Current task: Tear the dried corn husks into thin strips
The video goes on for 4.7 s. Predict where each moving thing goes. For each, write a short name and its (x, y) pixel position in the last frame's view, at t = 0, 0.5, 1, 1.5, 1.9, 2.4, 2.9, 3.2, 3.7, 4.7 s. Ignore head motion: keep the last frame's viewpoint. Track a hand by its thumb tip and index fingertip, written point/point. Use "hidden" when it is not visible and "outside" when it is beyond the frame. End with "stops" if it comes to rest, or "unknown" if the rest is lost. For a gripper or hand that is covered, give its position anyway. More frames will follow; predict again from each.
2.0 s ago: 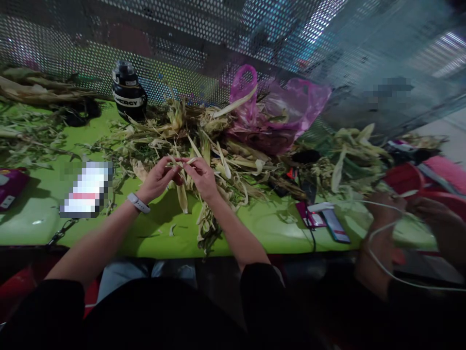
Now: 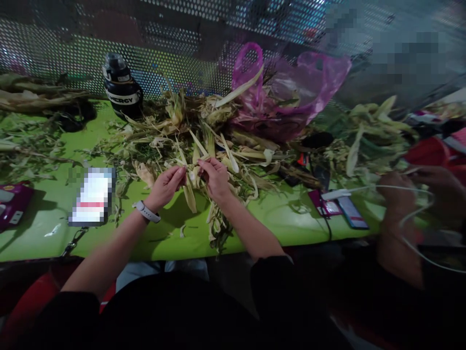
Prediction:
small pale corn husk piece: (192, 168) (149, 136) (155, 132) (151, 147) hidden hidden hidden hidden hidden hidden
long pale corn husk leaf: (199, 147) (199, 147) (199, 147) (199, 147) (204, 149) (200, 147) (190, 145) (169, 157) (176, 158) (231, 136)
left hand: (187, 169)/(185, 183) (150, 148)/(158, 157) (158, 145)/(165, 155) (151, 156)/(155, 165) (168, 167)/(163, 179) (168, 166)/(159, 159) (170, 162)/(168, 163) (188, 167)/(180, 166) (185, 172)/(176, 166) (190, 179)/(190, 171)
right hand: (199, 160)/(202, 169) (213, 152)/(210, 158) (191, 173)/(191, 170) (197, 166)/(196, 167) (213, 156)/(211, 158) (209, 156)/(209, 158) (203, 160)/(202, 162) (187, 174)/(186, 175) (180, 180)/(189, 178) (238, 146)/(237, 145)

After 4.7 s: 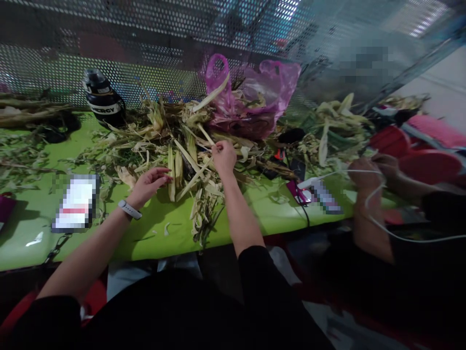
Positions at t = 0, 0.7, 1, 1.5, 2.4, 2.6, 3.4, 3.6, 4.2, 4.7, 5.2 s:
long pale corn husk leaf: (209, 138) (159, 163) (149, 160) (153, 166) (158, 168) (174, 159) (187, 159) (188, 159) (158, 170) (161, 167) (156, 166)
left hand: (170, 178)/(171, 171) (159, 172)/(161, 170) (155, 170)/(151, 169) (154, 167)/(152, 169) (160, 172)/(160, 178) (158, 167)/(159, 173) (161, 169)/(160, 175) (162, 169)/(161, 176) (164, 173)/(162, 180) (164, 176)/(163, 181) (158, 169)/(157, 173)
right hand: (215, 146)/(215, 146) (157, 192)/(154, 184) (157, 188)/(158, 175) (161, 176)/(162, 179) (162, 173)/(166, 176) (174, 167)/(181, 167) (193, 156)/(199, 159) (194, 164)/(202, 171) (165, 179)/(170, 182) (165, 179)/(172, 180) (166, 187)/(170, 188)

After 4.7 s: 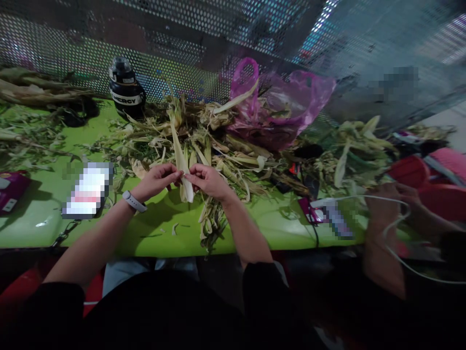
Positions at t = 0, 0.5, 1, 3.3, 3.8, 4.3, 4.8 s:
long pale corn husk leaf: (181, 165) (176, 163) (177, 152) (177, 147) (188, 145) (194, 149) (194, 150)
dark-handled scissors: hidden hidden hidden (247, 146) (219, 165) stops
left hand: (182, 175)/(179, 179) (177, 166)/(173, 170) (178, 167)/(176, 172) (173, 164)/(170, 170) (175, 165)/(174, 170) (178, 168)/(177, 173) (178, 168)/(177, 173)
right hand: (183, 178)/(189, 179) (181, 185)/(185, 187) (178, 187)/(182, 188) (245, 156)/(250, 144) (211, 170)/(209, 159) stops

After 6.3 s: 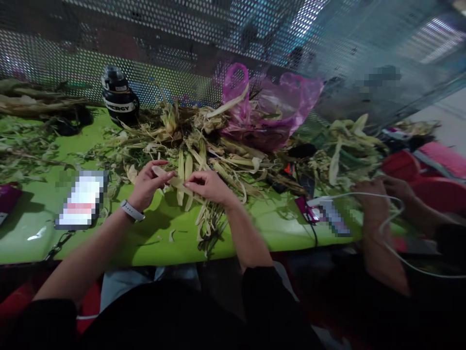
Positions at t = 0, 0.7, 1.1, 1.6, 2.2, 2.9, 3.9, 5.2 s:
long pale corn husk leaf: (175, 183) (175, 176) (178, 183) (160, 170) (178, 180) (173, 173) (179, 190) (171, 166)
left hand: (175, 176)/(171, 168) (179, 181)/(177, 188) (179, 184)/(178, 188) (166, 172)/(165, 179) (179, 183)/(176, 187) (168, 175)/(166, 181) (185, 187)/(180, 196) (175, 177)/(173, 178)
right hand: (185, 185)/(187, 189) (180, 188)/(182, 190) (182, 186)/(183, 189) (185, 189)/(187, 192) (182, 188)/(180, 189) (205, 170)/(204, 172) (189, 171)/(188, 173) (176, 185)/(179, 180)

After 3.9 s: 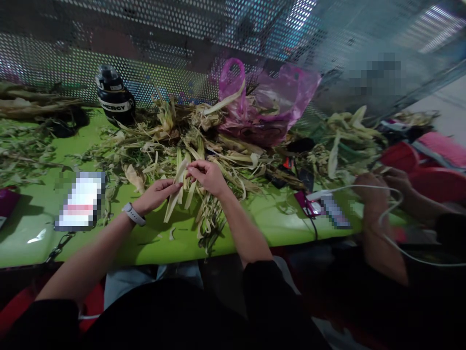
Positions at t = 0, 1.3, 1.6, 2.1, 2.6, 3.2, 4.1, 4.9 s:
long pale corn husk leaf: (177, 189) (168, 165) (164, 161) (163, 161) (164, 162) (171, 161) (189, 170) (167, 155)
left hand: (183, 185)/(179, 195) (172, 176)/(171, 177) (170, 174)/(168, 176) (170, 174)/(167, 178) (170, 171)/(170, 176) (171, 175)/(170, 179) (176, 181)/(173, 187) (169, 169)/(168, 182)
right hand: (187, 169)/(186, 171) (174, 184)/(177, 179) (175, 186)/(173, 180) (174, 188)/(169, 187) (172, 186)/(174, 187) (175, 182)/(176, 184) (179, 184)/(177, 186) (228, 152)/(227, 159)

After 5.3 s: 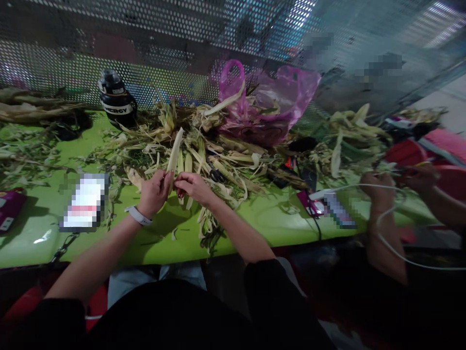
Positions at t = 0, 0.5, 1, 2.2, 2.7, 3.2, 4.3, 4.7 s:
long pale corn husk leaf: (174, 156) (176, 158) (174, 157) (176, 164) (176, 160) (161, 152) (169, 155) (168, 156)
left hand: (173, 176)/(167, 187) (173, 177)/(168, 186) (169, 176)/(167, 182) (170, 179)/(170, 181) (171, 179)/(171, 182) (163, 173)/(163, 176) (172, 173)/(174, 178) (171, 172)/(177, 177)
right hand: (173, 184)/(176, 189) (173, 185)/(175, 190) (174, 188)/(173, 193) (176, 188)/(176, 193) (175, 190)/(174, 194) (170, 203)/(170, 208) (176, 187)/(172, 186) (177, 177)/(181, 168)

